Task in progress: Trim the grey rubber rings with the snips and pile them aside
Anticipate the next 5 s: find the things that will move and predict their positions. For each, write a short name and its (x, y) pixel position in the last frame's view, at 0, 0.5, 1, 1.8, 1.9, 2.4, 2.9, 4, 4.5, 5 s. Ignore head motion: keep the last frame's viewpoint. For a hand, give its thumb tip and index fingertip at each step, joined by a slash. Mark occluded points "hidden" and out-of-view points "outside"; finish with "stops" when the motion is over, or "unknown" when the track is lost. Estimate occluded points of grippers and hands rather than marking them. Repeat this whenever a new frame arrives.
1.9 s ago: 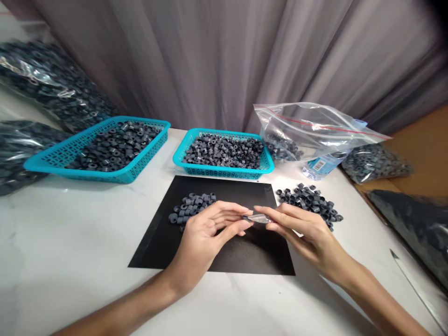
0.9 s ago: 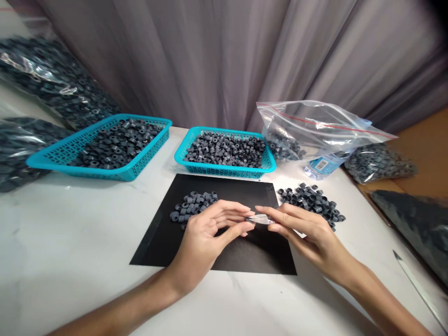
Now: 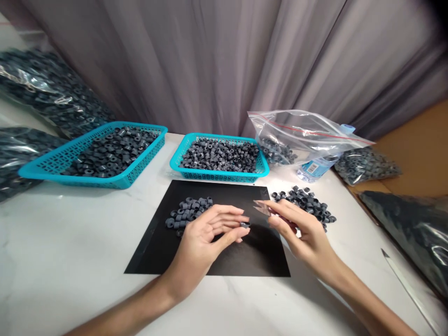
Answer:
pink-handled thread snips: (272, 214) (275, 211) (278, 209) (275, 221) (275, 223) (275, 224) (271, 211) (268, 224) (270, 226) (270, 228)
grey rubber ring: (245, 225) (255, 239) (253, 231) (250, 228) (252, 229) (250, 226) (253, 227) (247, 221) (250, 226) (251, 229)
left hand: (248, 231)/(241, 216) (259, 243)/(248, 218) (255, 232)/(247, 212) (251, 229)/(249, 209) (253, 232)/(249, 209) (250, 228)/(246, 215) (249, 226)/(249, 223) (246, 220)/(249, 221) (247, 225)/(253, 226) (249, 227)/(255, 230)
right hand: (271, 219)/(258, 206) (259, 213)/(259, 213) (268, 213)/(263, 217) (258, 233)/(254, 226) (258, 234)/(255, 228) (258, 231)/(256, 226) (269, 220)/(260, 218) (274, 227)/(268, 209) (273, 227)/(269, 211) (275, 229)/(270, 213)

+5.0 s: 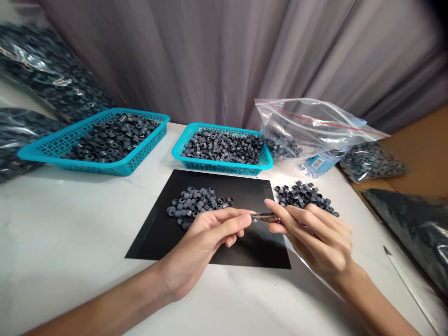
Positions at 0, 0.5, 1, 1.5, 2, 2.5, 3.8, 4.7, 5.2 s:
pink-handled thread snips: (273, 218) (277, 219) (273, 216) (275, 217) (275, 220) (276, 221) (280, 221) (330, 190) (264, 206)
left hand: (251, 216)/(257, 220) (253, 219)/(257, 228) (251, 215)/(256, 218) (253, 219)/(259, 220) (252, 220)/(257, 224) (253, 221)/(259, 220) (250, 219)/(257, 228) (229, 213)/(234, 209) (233, 217)/(238, 212)
right hand: (277, 220)/(275, 202) (279, 221)/(278, 204) (276, 221)/(271, 200) (278, 221)/(275, 200) (279, 221)/(275, 200) (280, 222)/(274, 207) (276, 215)/(269, 217) (321, 191)/(328, 201) (270, 211)/(266, 210)

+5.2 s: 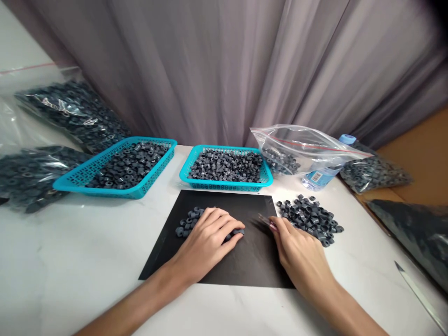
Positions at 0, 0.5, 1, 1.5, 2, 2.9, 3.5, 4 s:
grey rubber ring: (238, 231) (247, 243) (249, 241) (250, 239) (252, 243) (246, 229) (247, 237) (247, 236)
grey rubber ring: hidden (252, 242) (257, 241) (257, 240) (264, 246) (258, 226) (255, 236) (254, 237)
left hand: (240, 235)/(244, 231) (247, 250)/(255, 246) (254, 244)/(255, 239) (255, 247)/(257, 239) (257, 248)/(257, 237) (249, 234)/(251, 226) (254, 245)/(252, 236) (253, 244)/(248, 236)
right hand: (275, 227)/(272, 226) (269, 227)/(269, 225) (269, 231)/(264, 220) (260, 253)/(252, 232) (265, 250)/(255, 234) (263, 231)/(259, 224) (259, 239)/(257, 231) (258, 243)/(255, 232)

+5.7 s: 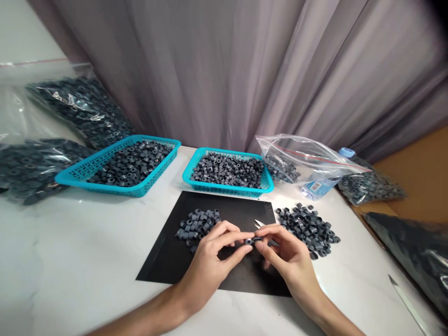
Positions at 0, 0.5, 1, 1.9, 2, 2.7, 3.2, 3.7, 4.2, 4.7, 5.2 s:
left hand: (249, 246)/(256, 237) (247, 241)/(250, 234) (246, 239)/(255, 235) (249, 243)/(258, 234) (249, 243)/(258, 235) (248, 246)/(256, 239) (248, 247)/(256, 238) (253, 250)/(255, 243) (250, 249)/(253, 242) (248, 249)/(252, 243) (249, 251)/(252, 249)
right hand: (260, 245)/(257, 237) (263, 243)/(259, 236) (264, 247)/(257, 242) (265, 252)/(256, 246) (263, 252)/(255, 248) (261, 250)/(255, 241) (266, 249)/(262, 245) (263, 248)/(264, 236) (261, 248)/(257, 244) (263, 252)/(257, 247) (258, 252)/(255, 246)

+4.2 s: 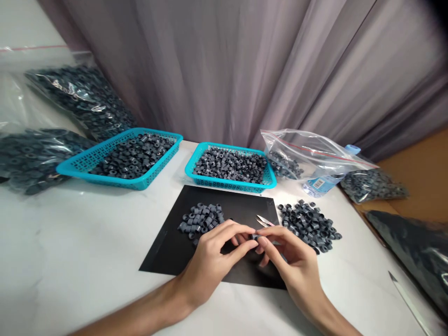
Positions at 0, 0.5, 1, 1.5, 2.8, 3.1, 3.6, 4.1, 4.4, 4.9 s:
grey rubber ring: (253, 237) (251, 238) (249, 240) (231, 235) hidden hidden hidden hidden hidden hidden
left hand: (251, 242)/(255, 236) (250, 242)/(254, 237) (251, 245)/(254, 242) (245, 238)/(248, 226) (261, 247)/(259, 236) (259, 243)/(260, 236) (258, 242)/(257, 232) (253, 240)/(254, 237) (254, 237)/(251, 230) (254, 233)/(249, 229)
right hand: (263, 242)/(259, 238) (265, 246)/(259, 241) (259, 245)/(256, 240) (258, 237)/(258, 230) (268, 242)/(265, 237) (270, 240)/(265, 237) (272, 245)/(264, 235) (261, 239)/(259, 246) (276, 227)/(267, 235) (262, 244)/(257, 240)

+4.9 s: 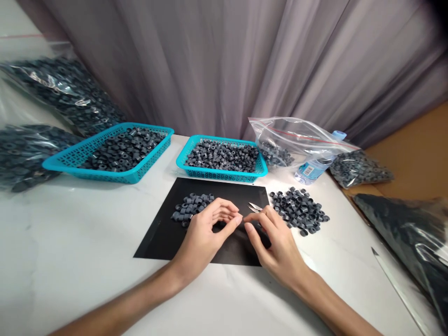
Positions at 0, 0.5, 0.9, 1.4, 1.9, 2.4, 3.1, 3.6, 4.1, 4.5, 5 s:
grey rubber ring: (243, 222) (241, 223) (244, 222) (244, 223) (243, 222) (241, 226) (241, 222) (243, 218) (244, 221) (251, 203) hidden
left hand: (242, 218)/(238, 216) (240, 216)/(241, 217) (244, 221)/(241, 220) (243, 222)/(241, 222) (240, 223)/(237, 219) (235, 226)/(236, 225) (233, 212)/(232, 212) (227, 212)/(228, 210) (229, 209)/(231, 209) (227, 207)/(228, 206) (227, 210)/(229, 210)
right hand: (250, 228)/(246, 226) (249, 227)/(248, 225) (250, 227)/(250, 225) (251, 227)/(249, 226) (252, 225)/(246, 224) (250, 228)/(246, 230) (252, 224)/(248, 225) (254, 221)/(250, 224) (251, 222)/(251, 226) (262, 205)/(261, 209) (292, 130)/(293, 135)

